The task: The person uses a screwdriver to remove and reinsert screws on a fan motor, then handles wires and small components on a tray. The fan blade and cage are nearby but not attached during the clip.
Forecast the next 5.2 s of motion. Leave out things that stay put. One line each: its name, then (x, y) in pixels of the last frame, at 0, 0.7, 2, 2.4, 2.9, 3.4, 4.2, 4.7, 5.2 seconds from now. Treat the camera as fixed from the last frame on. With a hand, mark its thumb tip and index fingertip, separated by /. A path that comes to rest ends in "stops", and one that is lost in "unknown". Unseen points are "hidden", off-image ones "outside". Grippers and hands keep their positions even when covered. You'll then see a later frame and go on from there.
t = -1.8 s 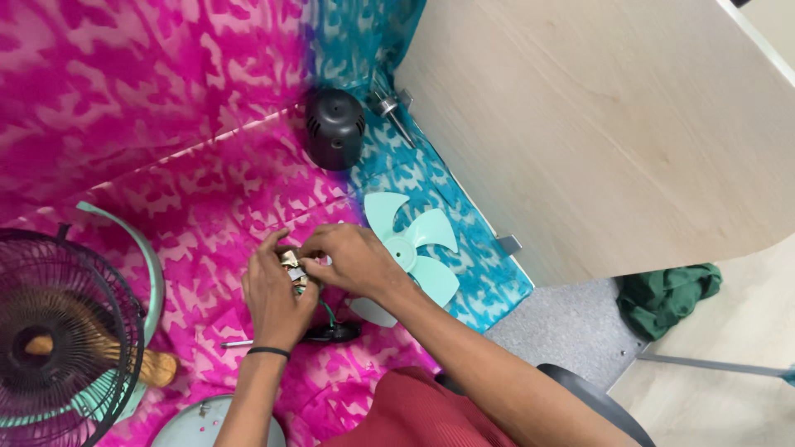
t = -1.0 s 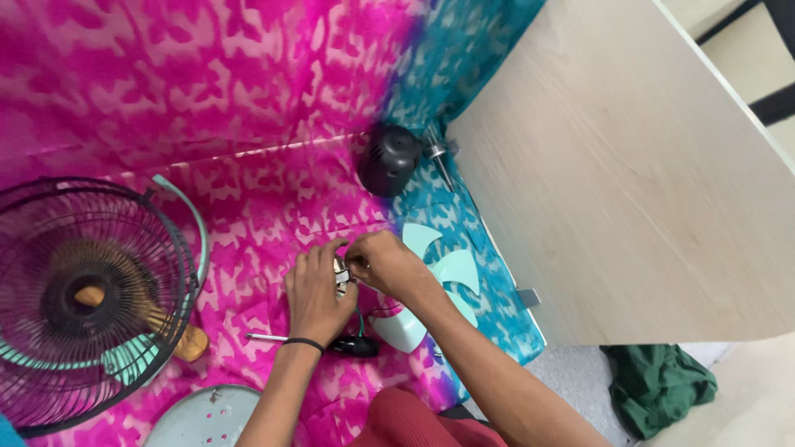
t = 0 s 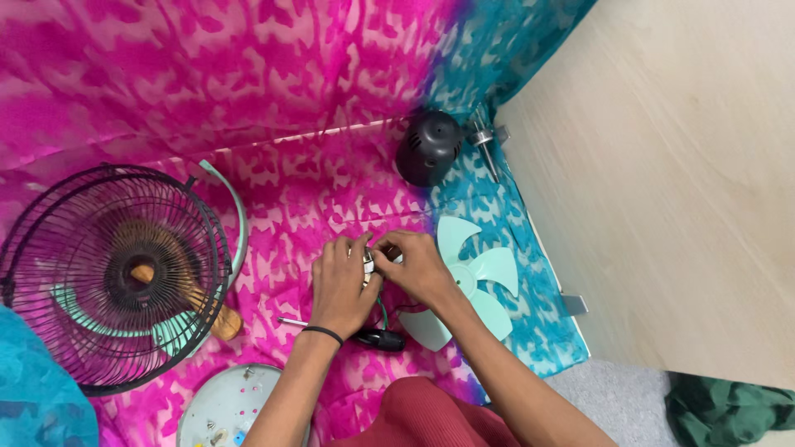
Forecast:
left hand: (377, 277)/(366, 234) (378, 276)/(371, 237) (378, 275)/(379, 233) (375, 275)/(376, 233) (383, 282)/(383, 231) (383, 280)/(388, 231) (380, 280)/(387, 232) (381, 280)/(381, 223) (379, 283)/(377, 221)
right hand: (376, 254)/(378, 246) (378, 250)/(378, 240) (380, 250)/(384, 250) (379, 254)/(380, 249) (384, 255)/(382, 254) (383, 258)/(386, 257) (379, 253)/(388, 259) (381, 256)/(386, 253) (369, 251)/(385, 244)

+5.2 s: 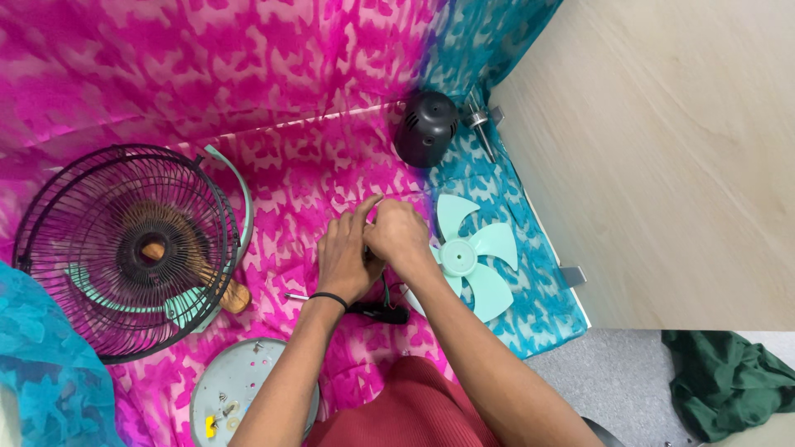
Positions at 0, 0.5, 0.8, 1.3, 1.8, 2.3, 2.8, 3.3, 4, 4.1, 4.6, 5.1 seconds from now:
left hand: (379, 257)/(375, 195) (377, 255)/(375, 196) (377, 255)/(373, 197) (377, 254)/(367, 197) (379, 255)/(363, 197) (376, 252)/(354, 200) (377, 249)/(356, 198) (377, 255)/(360, 207) (377, 246)/(364, 223) (376, 244)/(363, 224) (377, 245)/(368, 231) (367, 250)/(360, 236)
right hand: (369, 228)/(384, 222) (370, 221)/(381, 235) (369, 218)/(371, 214) (372, 208)/(371, 216) (377, 200)/(379, 203) (360, 203)/(368, 208) (346, 219)/(369, 208) (368, 209)/(376, 207) (440, 240)/(444, 234) (443, 239)/(446, 231) (439, 214)/(439, 209) (383, 217)/(378, 210)

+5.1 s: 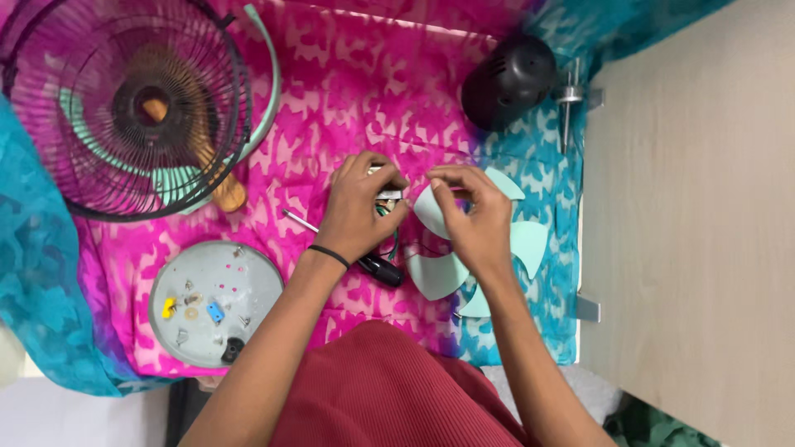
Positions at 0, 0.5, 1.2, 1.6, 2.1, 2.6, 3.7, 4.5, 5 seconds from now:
metal fan motor with wires: (385, 199) (391, 190) (394, 193) (391, 186) (398, 191) (402, 182) (403, 180) (402, 180) (394, 169)
black-handled screwdriver: (361, 257) (367, 255) (418, 298) (427, 281) (437, 259) (419, 256) (424, 251) (446, 243) (459, 225)
left hand: (398, 204)/(397, 185) (411, 195)/(403, 176) (402, 176)/(406, 172) (398, 173)/(406, 170) (408, 188)/(416, 180) (405, 175)/(412, 165) (398, 170)/(410, 162) (401, 174)/(411, 162) (399, 169)/(405, 155)
right hand: (434, 178)/(432, 168) (374, 282)/(378, 270) (443, 344)/(445, 330) (448, 329)/(451, 312) (461, 304)/(459, 286) (429, 304)/(435, 278) (432, 299)/(449, 265) (471, 274)/(479, 264) (507, 263)/(520, 267)

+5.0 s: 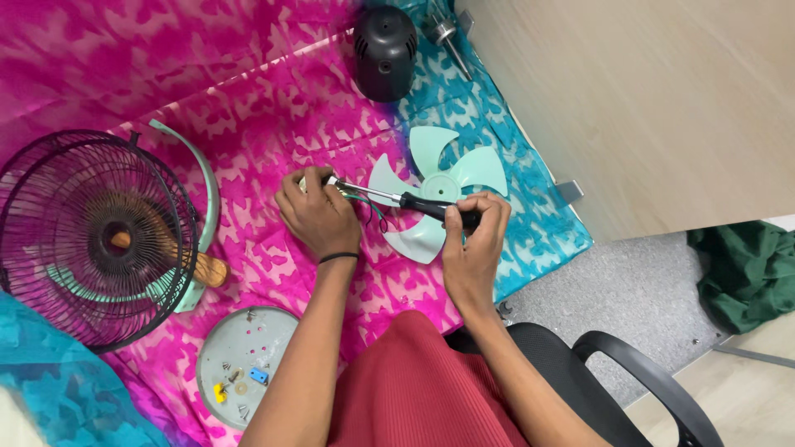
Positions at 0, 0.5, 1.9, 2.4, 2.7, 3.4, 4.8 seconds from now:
left hand: (329, 186)/(327, 173) (327, 186)/(322, 175) (319, 191)/(310, 168) (318, 191)/(308, 176) (317, 190)/(312, 176) (315, 189)/(310, 180) (315, 191)/(292, 164)
right hand: (451, 209)/(465, 205) (456, 210)/(457, 202) (442, 231)/(453, 206) (440, 207)/(426, 219) (440, 213)/(447, 200) (451, 198)/(437, 221) (433, 226)/(432, 209)

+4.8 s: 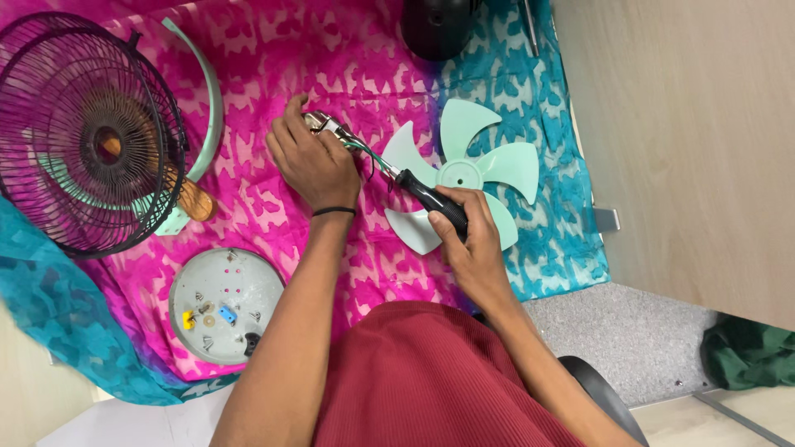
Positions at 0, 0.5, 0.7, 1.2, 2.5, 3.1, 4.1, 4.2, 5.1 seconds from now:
black-handled screwdriver: (404, 179) (402, 183) (397, 177) (392, 159) (373, 169) (363, 158) (371, 171) (374, 168) (385, 183)
left hand: (319, 134)/(301, 96) (327, 133)/(312, 98) (321, 127)/(309, 89) (319, 113)/(336, 107) (342, 153)/(326, 106) (349, 158)/(304, 90) (346, 160)/(304, 111) (347, 163)/(304, 112) (350, 162)/(314, 116)
right hand: (433, 213)/(439, 191) (434, 205)/(426, 210) (420, 219)/(425, 183) (417, 180)/(413, 198) (382, 171)/(389, 200) (364, 199)/(361, 163) (374, 186)/(372, 168) (380, 185)/(374, 170) (379, 197)/(387, 169)

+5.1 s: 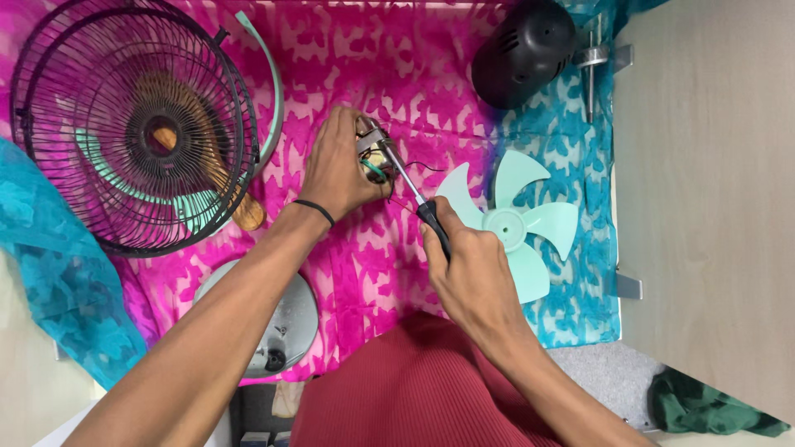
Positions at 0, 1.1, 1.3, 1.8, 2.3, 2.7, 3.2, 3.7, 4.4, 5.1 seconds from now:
metal fan motor with wires: (371, 151) (386, 136) (378, 131) (374, 133) (380, 139) (391, 135) (394, 132) (366, 135) stops
black-handled screwdriver: (426, 210) (485, 227) (487, 243) (498, 183) (461, 106) (457, 91) (454, 77) stops
left hand: (387, 178)/(361, 126) (394, 163)/(373, 90) (390, 153)/(364, 87) (388, 151)/(349, 89) (392, 157)/(350, 99) (399, 154)/(358, 92) (403, 147)/(352, 78) (379, 213)/(325, 170) (182, 198)/(193, 195) (338, 218)/(330, 193)
right hand: (431, 232)/(438, 201) (466, 261)/(494, 220) (474, 277)/(499, 231) (486, 221)/(515, 174) (469, 154)/(473, 105) (459, 137)/(463, 87) (451, 196)/(462, 154) (430, 213)/(426, 184) (306, 256)/(286, 229) (446, 270)/(494, 196)

